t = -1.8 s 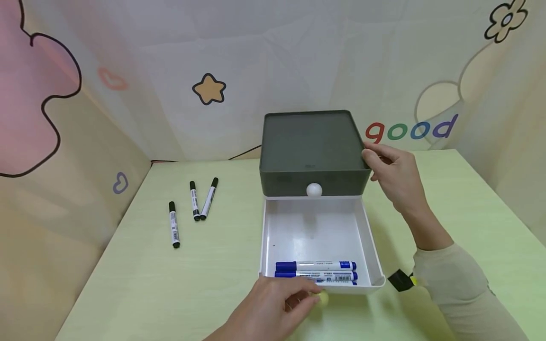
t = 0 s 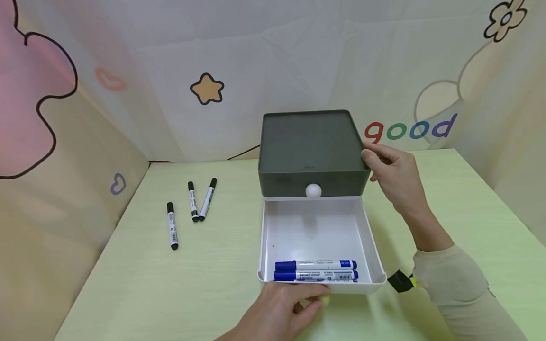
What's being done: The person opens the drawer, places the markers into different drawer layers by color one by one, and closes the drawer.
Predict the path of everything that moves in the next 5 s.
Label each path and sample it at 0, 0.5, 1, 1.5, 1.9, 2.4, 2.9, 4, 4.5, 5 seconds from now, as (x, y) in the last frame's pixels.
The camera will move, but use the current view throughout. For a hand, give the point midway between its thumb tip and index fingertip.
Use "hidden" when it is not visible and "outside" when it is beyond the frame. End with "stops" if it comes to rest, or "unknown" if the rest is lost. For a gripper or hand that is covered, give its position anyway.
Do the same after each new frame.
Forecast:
white drawer: (319, 245) (319, 238) (318, 230) (316, 222) (316, 217) (313, 213) (313, 210) stops
left hand: (328, 293) (329, 280) (326, 267) (324, 251) (322, 239) (320, 228) (319, 220) (316, 209) (316, 210) (310, 216)

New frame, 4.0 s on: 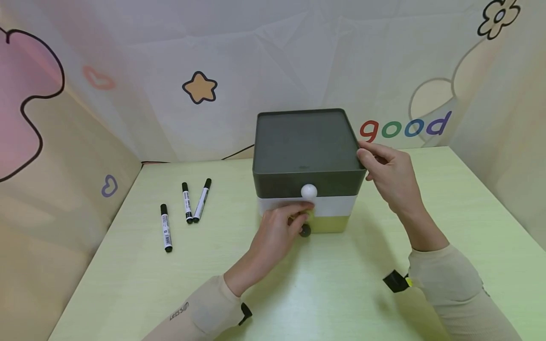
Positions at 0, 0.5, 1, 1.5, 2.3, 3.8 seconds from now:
yellow-green drawer: (314, 225) (314, 225) (314, 225) (314, 225) (310, 226) (307, 240)
left hand: (311, 210) (312, 210) (306, 217) (302, 227) (310, 226) (310, 259)

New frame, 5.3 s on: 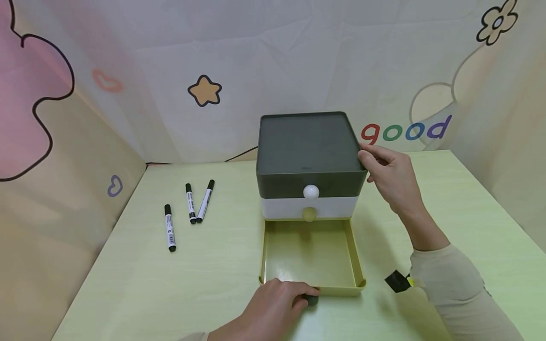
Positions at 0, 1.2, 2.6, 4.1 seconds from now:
left hand: (312, 289) (309, 278) (241, 216) (174, 191)

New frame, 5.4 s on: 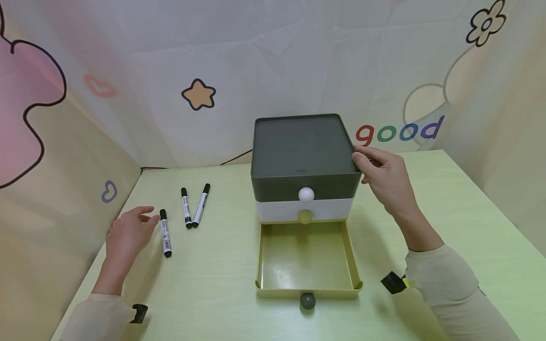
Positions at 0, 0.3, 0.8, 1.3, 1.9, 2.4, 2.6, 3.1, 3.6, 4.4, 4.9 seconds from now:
black-capped marker: (165, 233) (165, 233) (165, 233) (166, 233) (164, 234) (162, 232) (160, 228) (164, 219) (173, 212) (179, 204) (193, 204)
left hand: (167, 210) (171, 212) (174, 216) (178, 221) (174, 221) (171, 219) (171, 216) (175, 207) (184, 200) (190, 196) (203, 198)

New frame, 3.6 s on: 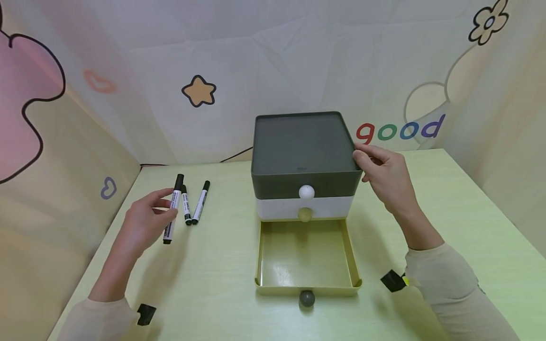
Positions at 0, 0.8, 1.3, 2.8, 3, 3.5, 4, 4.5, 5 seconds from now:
black-capped marker: (173, 209) (179, 202) (193, 201) (293, 244) (299, 248) (307, 257) (309, 264) (311, 268) (308, 285)
left hand: (184, 198) (189, 194) (203, 196) (292, 241) (298, 246) (304, 253) (307, 258) (308, 262) (306, 255)

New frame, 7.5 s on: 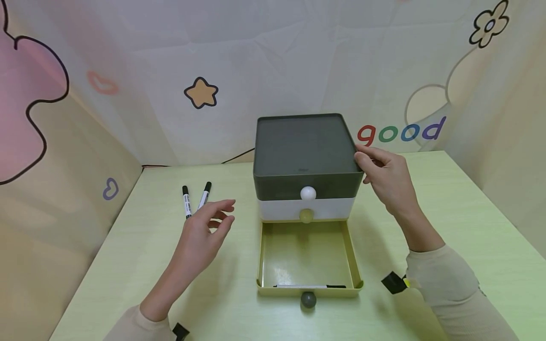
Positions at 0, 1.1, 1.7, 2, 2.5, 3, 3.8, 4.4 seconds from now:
left hand: (239, 209) (203, 193) (194, 188) (193, 186) (193, 185) (193, 192) (195, 200) (193, 201)

